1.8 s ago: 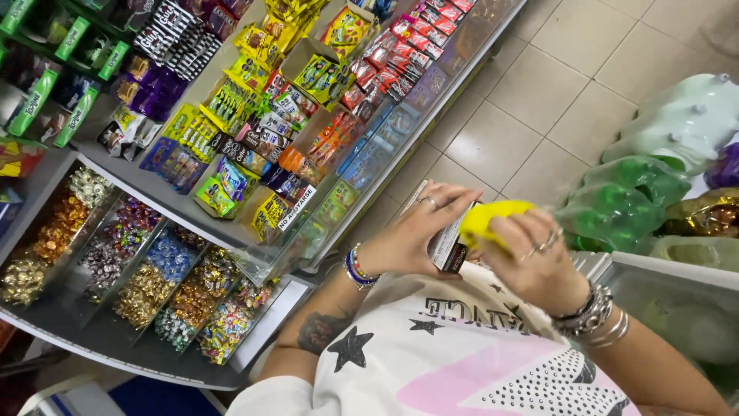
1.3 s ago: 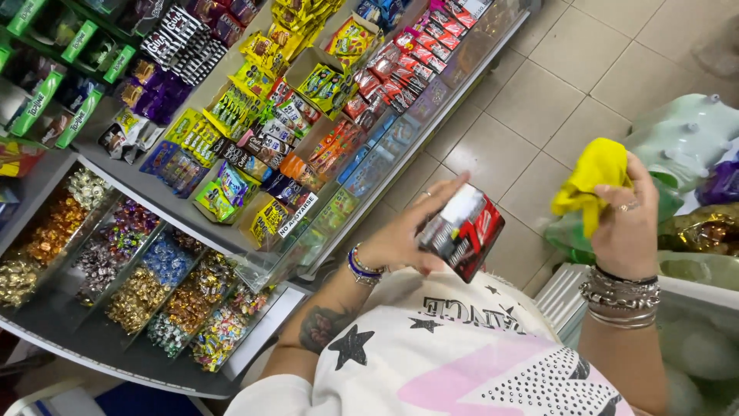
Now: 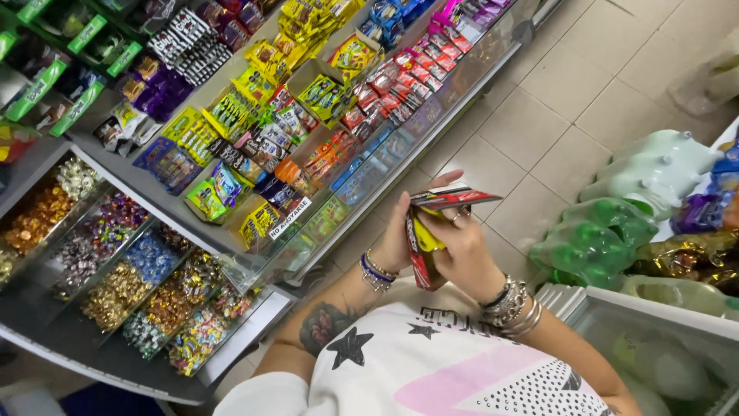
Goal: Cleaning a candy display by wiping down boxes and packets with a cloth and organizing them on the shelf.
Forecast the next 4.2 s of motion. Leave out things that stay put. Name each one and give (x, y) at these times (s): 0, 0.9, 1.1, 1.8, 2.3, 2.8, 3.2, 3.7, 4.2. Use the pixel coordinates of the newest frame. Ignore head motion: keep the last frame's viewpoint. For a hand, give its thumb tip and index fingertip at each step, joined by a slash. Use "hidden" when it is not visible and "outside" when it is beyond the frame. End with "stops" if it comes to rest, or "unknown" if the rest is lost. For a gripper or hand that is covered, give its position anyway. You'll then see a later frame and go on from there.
yellow cleaning cloth: (427, 233) (410, 255) (386, 231) (418, 160) (379, 149) (355, 129) (342, 110) stops
red and black cardboard gum box: (439, 229) (377, 224) (347, 227) (282, 201) (273, 187) (315, 159) (299, 105) (279, 102) (308, 148)
left hand: (400, 197)/(454, 173) (358, 185)/(395, 161) (333, 184)/(376, 165) (275, 179)/(318, 174) (264, 190)/(291, 174) (296, 170)/(305, 180) (296, 126)/(272, 123) (304, 131)/(295, 126) (309, 168)/(295, 169)
right hand: (439, 237)/(413, 212) (424, 257)/(416, 260) (406, 232)/(388, 226) (420, 176)/(414, 151) (388, 149)/(378, 137) (372, 144)/(352, 125) (342, 129)/(319, 112) (323, 114)/(312, 112) (402, 72)/(399, 70)

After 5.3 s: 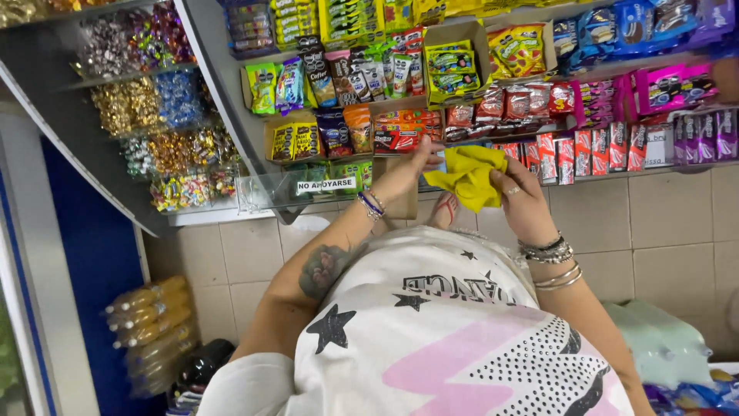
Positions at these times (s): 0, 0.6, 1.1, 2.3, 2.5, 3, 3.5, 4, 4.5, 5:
yellow cleaning cloth: (469, 176) (447, 176) (454, 181) (383, 162) (360, 159) (381, 186) (396, 210) (374, 237) (328, 232) (361, 224)
red and black gum pack: (495, 166) (495, 166) (495, 166) (466, 156) (506, 150) (401, 170) (425, 200) (396, 227) (365, 210) (384, 171)
left hand: (422, 138)/(446, 148) (458, 175)/(447, 157) (437, 171)/(444, 169) (391, 157)/(397, 141) (348, 161)/(364, 146) (400, 189)/(401, 170) (417, 212)/(426, 188) (409, 229)/(420, 210) (353, 227)/(361, 207) (370, 224)/(384, 205)
right hand: (495, 173)/(486, 159) (533, 193)/(537, 178) (544, 190)/(540, 178) (485, 167)/(492, 181) (527, 168)/(535, 178) (442, 181)/(449, 162) (471, 179)/(475, 155) (417, 225)/(404, 209) (398, 205)/(401, 193) (414, 180)/(412, 167)

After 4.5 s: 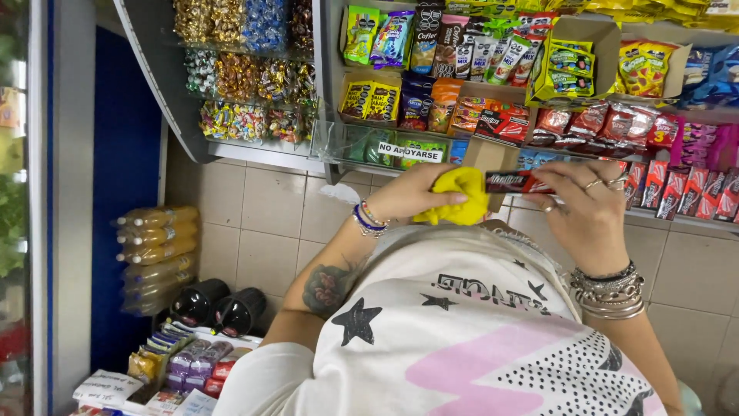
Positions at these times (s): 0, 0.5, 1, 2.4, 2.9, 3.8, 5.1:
yellow cleaning cloth: (458, 196) (451, 202) (440, 191) (546, 176) (526, 178) (514, 165) (518, 192)
red and black gum pack: (517, 183) (484, 153) stops
red and black gum pack: (595, 180) (595, 180) (595, 180) (552, 178) (541, 184) (535, 170) (538, 179)
left hand: (466, 199)/(469, 182) (445, 204)/(464, 189) (430, 194)/(451, 173) (547, 191)/(554, 178) (525, 198)/(533, 173) (531, 180)/(525, 170) (545, 178)/(534, 164)
right hand: (526, 189)/(536, 176) (500, 171)/(504, 157) (538, 166)/(543, 167) (590, 176)/(591, 180) (572, 182)/(573, 184) (586, 184)/(596, 171) (515, 208)/(564, 130)

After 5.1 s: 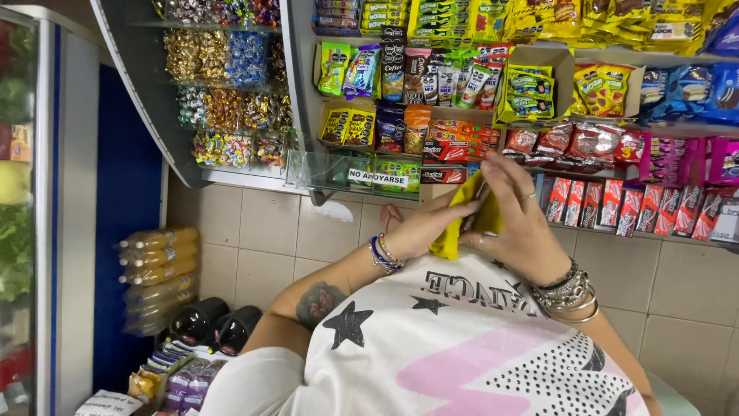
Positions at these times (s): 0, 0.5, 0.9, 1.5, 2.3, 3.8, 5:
yellow cleaning cloth: (460, 217) (433, 217) (362, 178) (346, 185) (352, 194) (382, 184) (463, 217)
red and black gum pack: (475, 206) (455, 213) (463, 210) (430, 192) (436, 187) (440, 186) (442, 184)
red and black gum pack: (558, 200) (558, 200) (558, 200) (558, 200) (558, 200) (558, 200) (504, 194)
left hand: (478, 205)/(477, 190) (439, 200)/(449, 196) (344, 165)/(355, 164) (331, 174)/(342, 174) (340, 181)/(348, 182) (373, 171)/(374, 173) (468, 195)/(468, 203)
right hand: (451, 234)/(481, 164) (438, 236)/(454, 168) (448, 230)/(473, 193) (429, 245)/(438, 199) (448, 212)/(443, 186) (451, 194)/(455, 188) (526, 184)/(538, 166)

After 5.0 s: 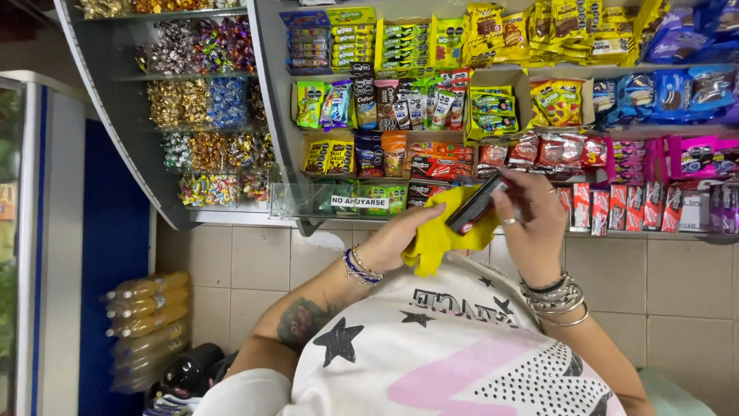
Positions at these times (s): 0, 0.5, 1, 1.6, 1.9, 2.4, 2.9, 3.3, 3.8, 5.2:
yellow cleaning cloth: (445, 229) (414, 219) (421, 225) (349, 218) (369, 231) (390, 224) (362, 202) (412, 196) (448, 222) (364, 196)
red and black gum pack: (477, 202) (427, 213) (439, 208) (429, 234) (422, 219) (428, 212) (438, 212) stops
red and black gum pack: (565, 203) (565, 203) (565, 203) (565, 203) (565, 203) (565, 203) (565, 203) (531, 213) (485, 209) (453, 236)
left hand: (446, 207)/(449, 216) (415, 189)/(437, 197) (419, 213)/(429, 225) (350, 197)/(353, 188) (387, 219)/(404, 198) (404, 214)/(416, 195) (349, 190)/(358, 188) (394, 183)/(407, 184) (440, 218)/(452, 216) (350, 197)/(358, 189)
right hand: (497, 191)/(506, 174) (417, 246)/(431, 183) (425, 233)/(451, 183) (425, 238)/(427, 224) (426, 236)/(428, 211) (441, 221)/(440, 204) (537, 241)/(548, 214) (542, 228)/(537, 223) (513, 202)/(521, 194) (448, 232)/(452, 229)

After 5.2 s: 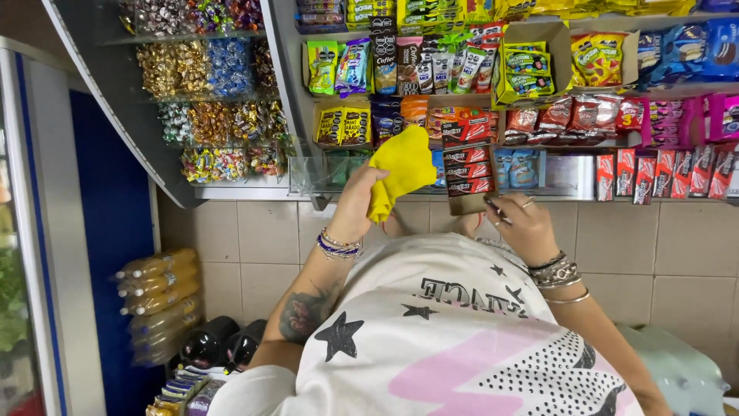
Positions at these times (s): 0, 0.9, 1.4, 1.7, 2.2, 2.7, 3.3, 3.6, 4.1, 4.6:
yellow cleaning cloth: (401, 169) (444, 161) (426, 165) (406, 174) (489, 170) (487, 186) (466, 165) (477, 185) (448, 152) (513, 175)
red and black gum pack: (497, 209) (470, 194) (474, 199) (474, 199) (474, 199) (474, 199) (474, 199) (474, 199) (474, 199) hidden
red and black gum pack: (605, 177) (605, 177) (605, 177) (604, 167) (617, 185) (511, 173) (479, 172) (502, 168) (560, 173) hidden
left hand: (387, 171)/(392, 161) (439, 158)/(443, 168) (417, 167)/(418, 170) (382, 185)/(380, 177) (482, 179)/(484, 169) (490, 209)/(493, 181) (453, 172)/(465, 183) (463, 198)/(475, 201) (433, 179)/(439, 195) (495, 213)/(506, 189)
right hand: (489, 205)/(494, 202) (460, 219)/(449, 200) (548, 185)/(551, 185) (604, 197)/(611, 179) (647, 182)/(667, 169) (495, 205)/(526, 140) (456, 215)/(494, 138) (469, 212)/(531, 134) (637, 165)/(533, 150) (514, 190)/(481, 190)

